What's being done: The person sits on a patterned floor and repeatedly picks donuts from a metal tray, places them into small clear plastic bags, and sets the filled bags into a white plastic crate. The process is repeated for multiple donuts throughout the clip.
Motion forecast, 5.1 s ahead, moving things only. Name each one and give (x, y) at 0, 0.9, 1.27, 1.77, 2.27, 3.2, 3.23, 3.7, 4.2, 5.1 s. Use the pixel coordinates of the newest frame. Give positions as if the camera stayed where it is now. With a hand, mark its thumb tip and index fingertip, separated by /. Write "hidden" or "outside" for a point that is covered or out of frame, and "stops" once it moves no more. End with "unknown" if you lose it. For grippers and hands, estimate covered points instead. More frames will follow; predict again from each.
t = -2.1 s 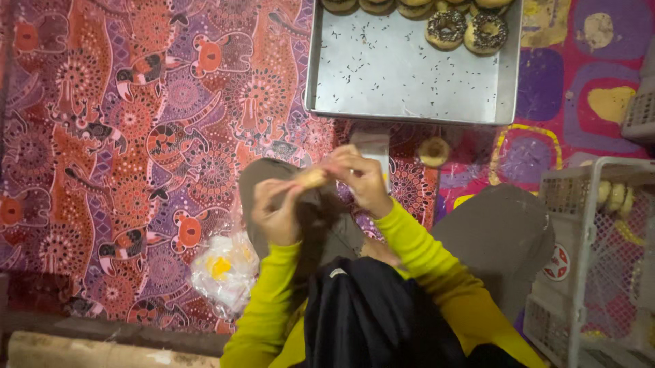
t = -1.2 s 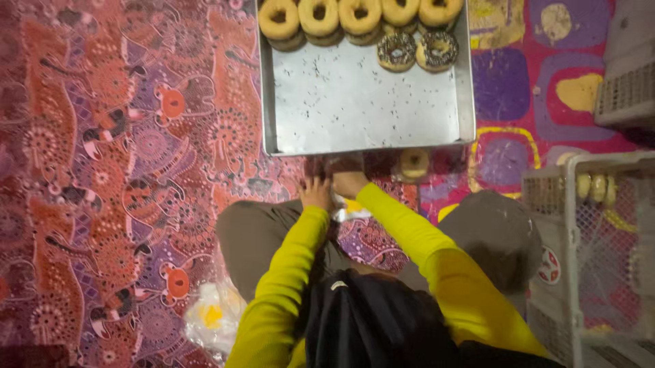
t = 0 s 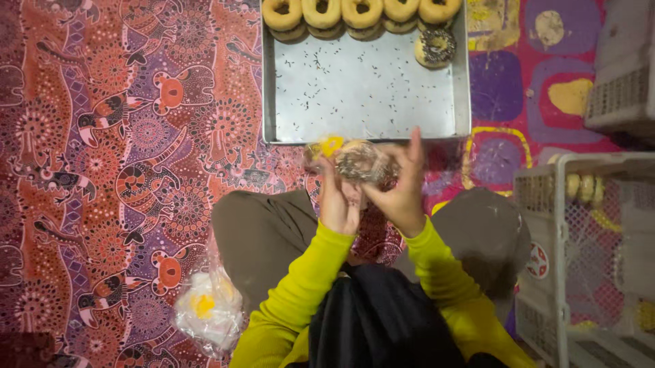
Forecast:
chocolate sprinkle donut: (360, 164) (382, 278) (367, 276) (279, 241) (402, 164) hidden hidden hidden hidden hidden
chocolate sprinkle donut: (435, 47) (435, 47) (435, 47) (435, 47) (435, 47) (435, 47) (435, 47) (435, 47) (435, 47) (346, 185)
clear bag with yellow print: (336, 153) (388, 273) (367, 276) (278, 243) (402, 164) hidden hidden hidden hidden hidden
clear bag with yellow print: hidden (345, 186) (345, 186) (345, 186) (345, 186) (345, 186) (345, 186) (342, 197) (290, 170) (341, 183)
left hand: (321, 156)/(342, 139) (377, 256)/(386, 250) (348, 252)/(375, 239) (271, 258)/(268, 253) (393, 173)/(388, 162) (305, 197)/(302, 188) (308, 194)/(302, 183) (322, 187)/(315, 168) (273, 167)/(291, 159) (350, 177)/(347, 161)
right hand: (368, 188)/(397, 145) (415, 226)/(406, 205) (360, 280)/(358, 266) (293, 241)/(296, 240) (407, 163)/(409, 159) (473, 192)/(470, 182) (438, 195)/(435, 184) (324, 184)/(323, 181) (396, 98)/(429, 41) (368, 208)/(403, 166)

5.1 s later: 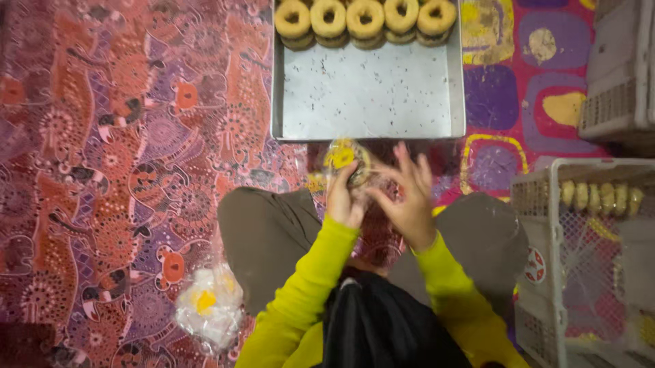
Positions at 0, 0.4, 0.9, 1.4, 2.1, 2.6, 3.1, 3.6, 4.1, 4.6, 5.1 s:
chocolate sprinkle donut: (350, 168) (380, 215) (360, 257) (256, 217) (395, 171) stops
chocolate sprinkle donut: (293, 18) (293, 18) (293, 18) (293, 18) (293, 18) (293, 18) (294, 24) (315, 172) (330, 179) (317, 230) (364, 256)
clear bag with yellow print: (345, 162) (375, 208) (358, 257) (256, 219) (394, 172) stops
clear bag with yellow print: (316, 183) (316, 183) (316, 183) (316, 183) (316, 183) (310, 178) (198, 166) (253, 126) (305, 166) (308, 242) (347, 267)
left hand: (354, 164)/(352, 150) (359, 196)/(372, 187) (353, 255)/(373, 239) (252, 244)/(253, 243) (311, 181)/(308, 154) (308, 177)/(300, 148) (208, 171)/(222, 162) (264, 132)/(278, 120) (324, 157)/(340, 148) (328, 222)/(306, 188) (352, 230)/(356, 218)
right hand: (370, 188)/(402, 143) (387, 198)/(376, 180) (366, 270)/(351, 249) (290, 225)/(289, 223) (332, 169)/(330, 165) (309, 179)/(303, 165) (283, 27)/(301, 26) (335, 152)/(316, 147) (349, 185)/(355, 153) (342, 208)/(337, 209) (376, 223)/(375, 229)

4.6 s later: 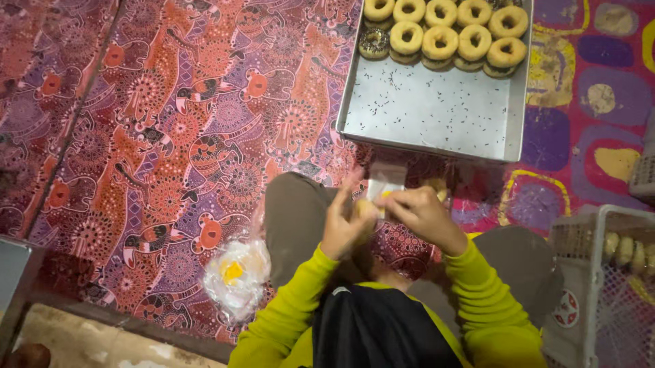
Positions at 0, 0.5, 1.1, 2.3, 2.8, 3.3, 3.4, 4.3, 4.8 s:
chocolate sprinkle donut: (365, 215) (409, 242) (409, 270) (439, 186) stops
chocolate sprinkle donut: (405, 38) (405, 38) (405, 38) (405, 38) (405, 38) (405, 48) (408, 45) (412, 180) (426, 251)
clear bag with yellow print: (368, 210) (404, 234) (417, 265) (439, 186) stops
clear bag with yellow print: (386, 186) (386, 186) (386, 186) (386, 186) (387, 196) (314, 133) (327, 128) (418, 167) (448, 241)
left hand: (372, 214)/(357, 180) (397, 223)/(401, 213) (410, 254)/(417, 250) (374, 212)/(371, 194) (372, 213)/(366, 183) (300, 150)/(316, 145) (310, 142)/(328, 137) (400, 186)/(398, 166) (414, 237)/(419, 233)
right hand: (389, 203)/(384, 203) (422, 220)/(419, 227) (444, 240)/(439, 214) (437, 198)/(449, 201) (370, 188)/(374, 189) (412, 67)/(413, 65) (411, 61)/(414, 58) (409, 201)/(411, 190) (459, 214)/(462, 204)

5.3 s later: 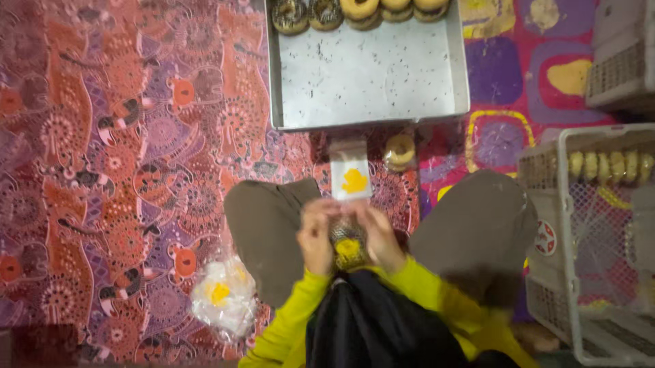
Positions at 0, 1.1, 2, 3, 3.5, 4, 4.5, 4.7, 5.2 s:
chocolate sprinkle donut: (399, 150) (502, 190) hidden hidden hidden hidden hidden hidden hidden
chocolate sprinkle donut: (348, 245) (486, 188) hidden hidden hidden hidden hidden hidden hidden
chocolate sprinkle donut: (360, 5) (360, 5) (360, 5) (353, 54) (336, 167) (360, 205) (349, 237) (344, 249) (287, 229)
clear bag with yellow print: (399, 150) (502, 190) hidden hidden hidden hidden hidden hidden hidden
clear bag with yellow print: (348, 241) (503, 179) hidden hidden hidden hidden hidden hidden hidden
clear bag with yellow print: (351, 175) (351, 175) (350, 184) (295, 131) (321, 151) (356, 196) (347, 233) (344, 247) (287, 231)
left hand: (325, 210)/(334, 209) (437, 212)/(440, 184) (342, 193)/(327, 155) (278, 131)/(297, 123) (327, 158)/(327, 146) (345, 180)/(347, 167) (376, 248)/(389, 244) (322, 208)/(340, 206) (285, 247)/(281, 239)
right hand: (353, 204)/(344, 205) (507, 212)/(518, 172) (335, 168)/(330, 162) (363, 67)/(360, 60) (361, 174)/(353, 155) (365, 177)/(360, 165) (378, 244)/(366, 218) (348, 223)/(340, 217) (308, 229)/(307, 218)

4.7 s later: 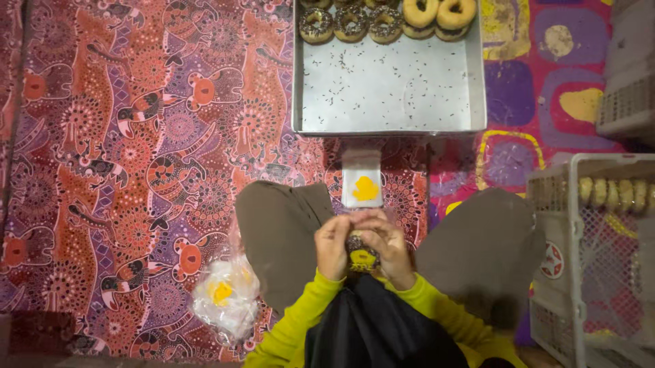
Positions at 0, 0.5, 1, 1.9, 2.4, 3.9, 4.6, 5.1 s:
chocolate sprinkle donut: (360, 254) (299, 229) (414, 168) (414, 168) (414, 168) (414, 168) (414, 168) hidden
chocolate sprinkle donut: (421, 9) hidden hidden outside (364, 179) (392, 260) (310, 190) (413, 165)
clear bag with yellow print: (360, 251) (299, 231) (414, 168) (414, 168) (414, 168) (414, 168) (414, 168) hidden
clear bag with yellow print: (362, 183) (362, 183) (361, 193) (315, 140) (350, 158) (398, 253) (310, 192) (413, 165)
left hand: (342, 211)/(359, 210) (295, 247)/(291, 239) (358, 198)/(343, 159) (291, 138)/(308, 128) (351, 153)/(343, 128) (385, 254)/(397, 249) (294, 219)/(292, 218) (352, 198)/(343, 182)
right hand: (365, 227)/(357, 221) (319, 231)/(319, 221) (359, 170)/(362, 171) (413, 2)/(429, 0) (386, 175)/(372, 164) (410, 232)/(409, 222) (334, 205)/(331, 203) (419, 172)/(427, 169)

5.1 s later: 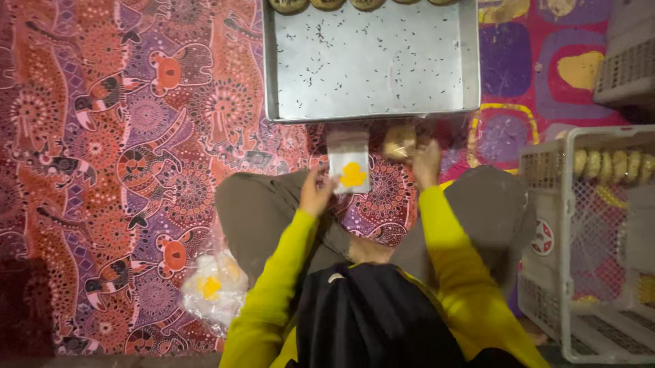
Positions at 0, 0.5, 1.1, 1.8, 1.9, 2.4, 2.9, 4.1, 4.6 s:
chocolate sprinkle donut: (400, 143) (406, 142) (406, 142) (406, 142) (406, 142) (406, 142) (406, 142) (406, 142) (488, 181)
chocolate sprinkle donut: outside outside outside (386, 152) (370, 175) (370, 193) (415, 258) (348, 200) (510, 168)
clear bag with yellow print: (400, 143) (406, 142) (406, 142) (406, 142) (406, 142) (406, 142) (406, 142) (406, 142) (488, 181)
clear bag with yellow print: (350, 169) (351, 168) (331, 162) (332, 119) (351, 130) (365, 190) (407, 236) (346, 202) (499, 172)
left hand: (339, 183)/(328, 166) (343, 158)/(329, 148) (309, 165)/(314, 155) (308, 112)/(329, 97) (328, 122)/(346, 109) (376, 193)/(334, 142) (391, 204)/(401, 195) (329, 212)/(327, 208) (432, 192)/(430, 171)
right hand: (407, 149)/(416, 145) (359, 155)/(369, 149) (338, 187)/(325, 177) (405, 147)/(382, 130) (385, 166)/(365, 152) (390, 180)/(381, 176) (423, 220)/(414, 202) (356, 204)/(357, 192) (496, 196)/(507, 164)

